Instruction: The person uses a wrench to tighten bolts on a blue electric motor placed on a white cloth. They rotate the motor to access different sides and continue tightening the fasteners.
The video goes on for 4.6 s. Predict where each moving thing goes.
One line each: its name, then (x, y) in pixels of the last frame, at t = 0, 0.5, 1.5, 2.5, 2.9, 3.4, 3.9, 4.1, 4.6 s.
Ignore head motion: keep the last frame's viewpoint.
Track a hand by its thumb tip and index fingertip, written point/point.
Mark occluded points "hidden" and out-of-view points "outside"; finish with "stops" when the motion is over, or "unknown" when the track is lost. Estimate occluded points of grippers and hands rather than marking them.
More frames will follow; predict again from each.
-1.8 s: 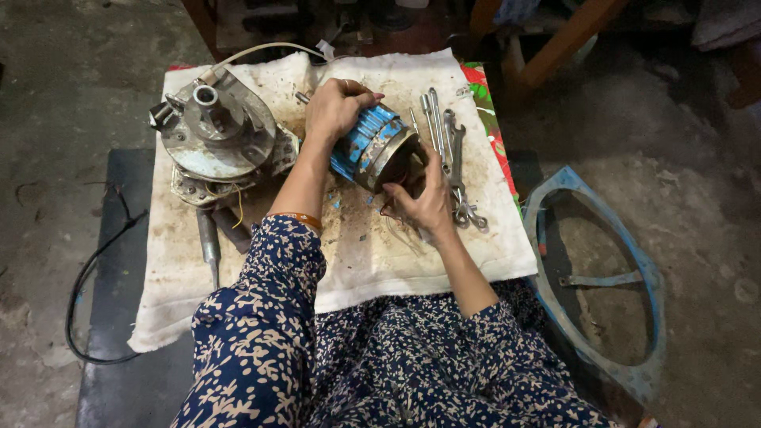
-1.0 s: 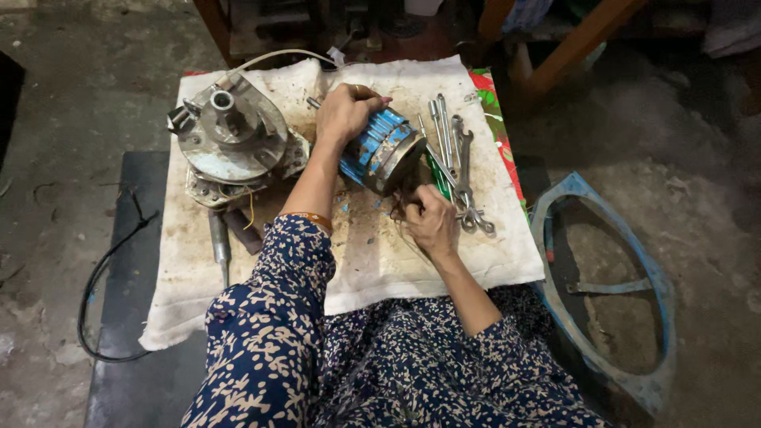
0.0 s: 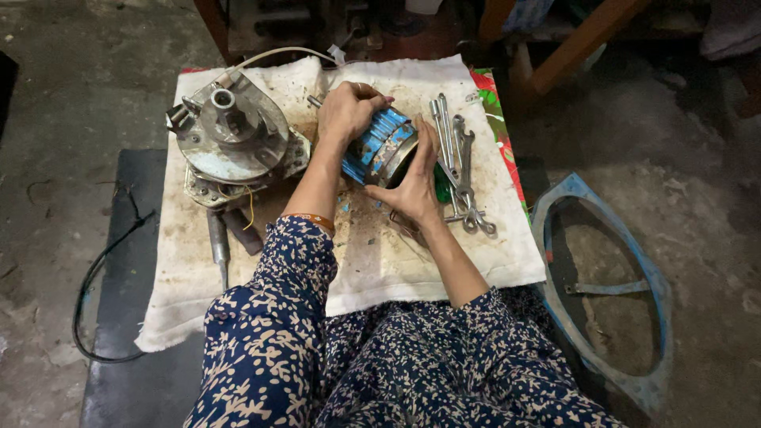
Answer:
left hand: (390, 100)/(379, 98) (389, 98)/(378, 97) (388, 99)/(381, 98) (388, 99)/(379, 99) (389, 99)/(380, 99) (386, 100)/(376, 100) (403, 198)/(328, 137) (400, 197)/(323, 138) (392, 190)/(320, 137)

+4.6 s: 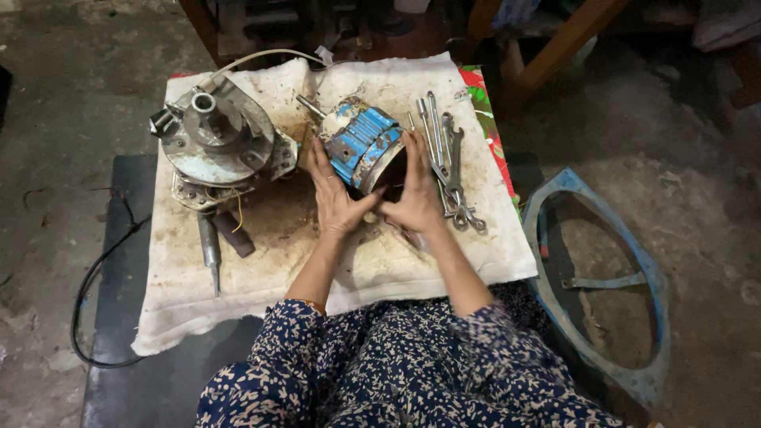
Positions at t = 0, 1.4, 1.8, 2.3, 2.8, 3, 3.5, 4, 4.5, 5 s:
large open-ended wrench: (455, 160) (444, 143) (449, 140) (450, 147) (453, 143) (427, 157) (424, 166) (442, 169) (410, 178) (433, 170)
right hand: (372, 197)/(408, 130) (410, 134)/(425, 127) (427, 131)/(435, 134) (431, 133)/(442, 134) (435, 124)/(441, 130) (402, 145)/(402, 144) (402, 149)/(405, 150) (435, 154)/(432, 155) (391, 162)/(399, 173) (422, 158)/(422, 162)

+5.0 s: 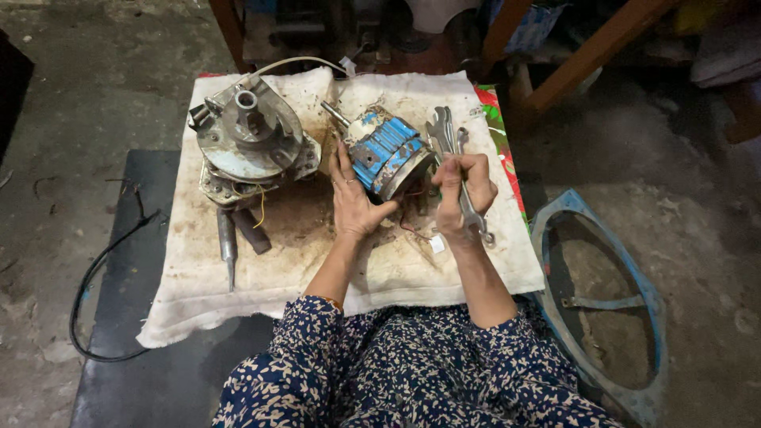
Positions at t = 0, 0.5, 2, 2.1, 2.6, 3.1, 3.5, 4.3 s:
large open-ended wrench: (458, 176) (470, 173) (444, 174) (445, 172) (444, 165) (440, 161) (438, 169) (408, 110)
right hand: (450, 163)/(448, 167) (471, 161)/(462, 164) (430, 160)/(435, 162) (430, 159)/(436, 164) (444, 162)/(446, 160) (450, 158)/(448, 158) (445, 186)/(450, 177) (429, 132)/(425, 113)

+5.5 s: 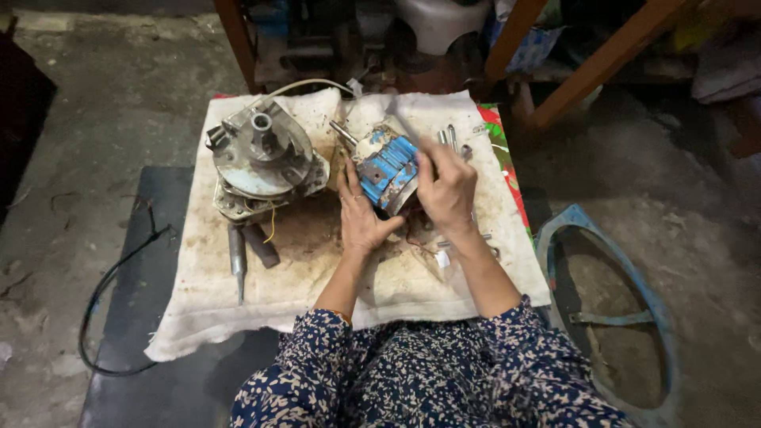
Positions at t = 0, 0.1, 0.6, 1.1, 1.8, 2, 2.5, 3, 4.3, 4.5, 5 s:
large open-ended wrench: (415, 138) (425, 130) (414, 156) (388, 170) (389, 172) (420, 138) (401, 158) (430, 120) hidden hidden hidden
right hand: (423, 154)/(423, 143) (434, 152)/(438, 134) (418, 160)/(414, 152) (397, 177)/(397, 167) (406, 174)/(404, 166) (426, 154)/(428, 147) (409, 160)/(409, 153) (439, 136)/(441, 129) (443, 194)/(447, 186) (440, 194)/(445, 188) (433, 201)/(440, 190)

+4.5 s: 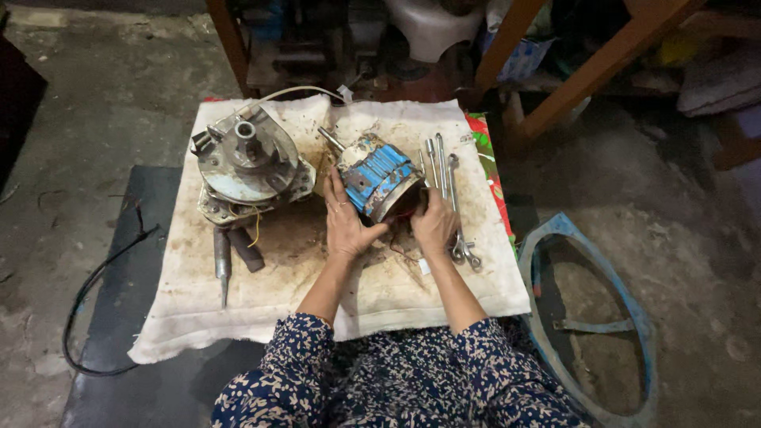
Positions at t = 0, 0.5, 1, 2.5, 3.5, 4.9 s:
large open-ended wrench: hidden hidden hidden hidden (459, 167) (343, 196)
left hand: (390, 222)/(328, 167) (392, 224)/(330, 167) (390, 223)/(327, 167) (393, 217)/(331, 178) (386, 230)/(320, 185) (370, 211)/(320, 182)
right hand: (422, 198)/(427, 191) (415, 204)/(422, 193) (412, 208)/(419, 206) (417, 201)/(418, 203) (454, 184)/(455, 178) (363, 229)/(352, 203)

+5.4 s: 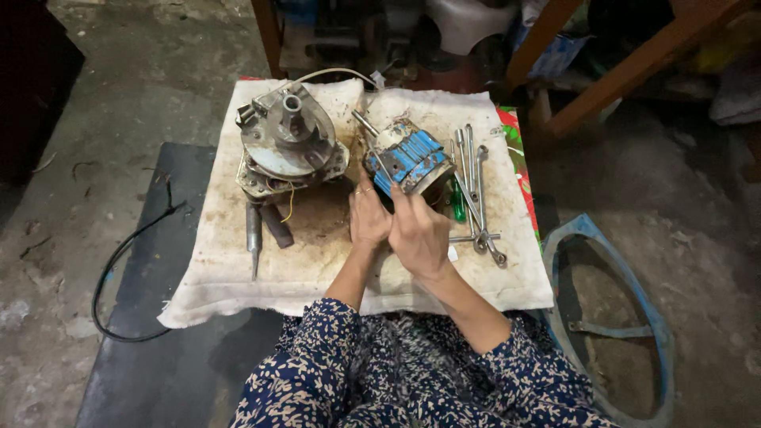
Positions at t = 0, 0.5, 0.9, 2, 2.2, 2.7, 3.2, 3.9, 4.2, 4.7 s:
large open-ended wrench: (388, 174) (392, 175) (373, 194) (358, 192) (365, 189) (368, 188) (362, 175) (369, 184) (364, 176) (367, 177)
left hand: (398, 194)/(356, 166) (405, 200)/(353, 164) (376, 206)/(375, 201) (369, 211)/(362, 212) (373, 212)/(367, 206) (372, 212)/(366, 205) (365, 197)/(359, 197) (371, 201)/(369, 195) (365, 196)/(360, 196) (373, 194)/(364, 197)
right hand: (400, 210)/(395, 186) (405, 194)/(407, 191) (390, 223)/(389, 203) (441, 179)/(464, 156) stops

